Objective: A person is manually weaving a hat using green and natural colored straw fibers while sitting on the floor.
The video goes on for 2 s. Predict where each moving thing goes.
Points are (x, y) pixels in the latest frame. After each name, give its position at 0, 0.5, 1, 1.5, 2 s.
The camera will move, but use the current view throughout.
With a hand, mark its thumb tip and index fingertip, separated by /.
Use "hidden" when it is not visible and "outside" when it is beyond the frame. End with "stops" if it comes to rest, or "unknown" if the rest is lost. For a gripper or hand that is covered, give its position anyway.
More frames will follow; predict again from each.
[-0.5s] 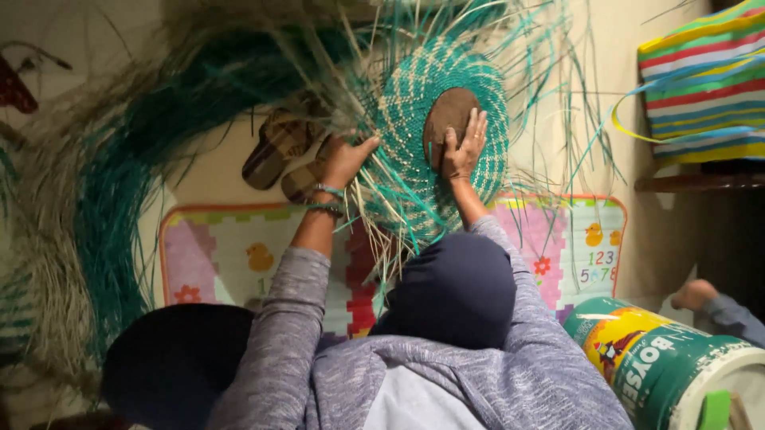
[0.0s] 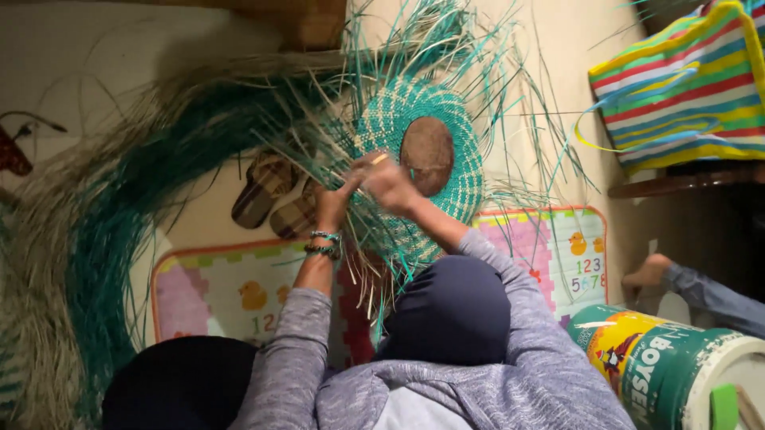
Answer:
left hand: (357, 182)/(344, 177) (336, 171)/(344, 183) (345, 177)/(335, 181) (354, 190)/(349, 195) (349, 183)/(333, 194)
right hand: (371, 192)/(360, 191) (386, 278)/(394, 267) (393, 217)/(388, 224) (360, 176)/(352, 173) (371, 132)/(371, 134)

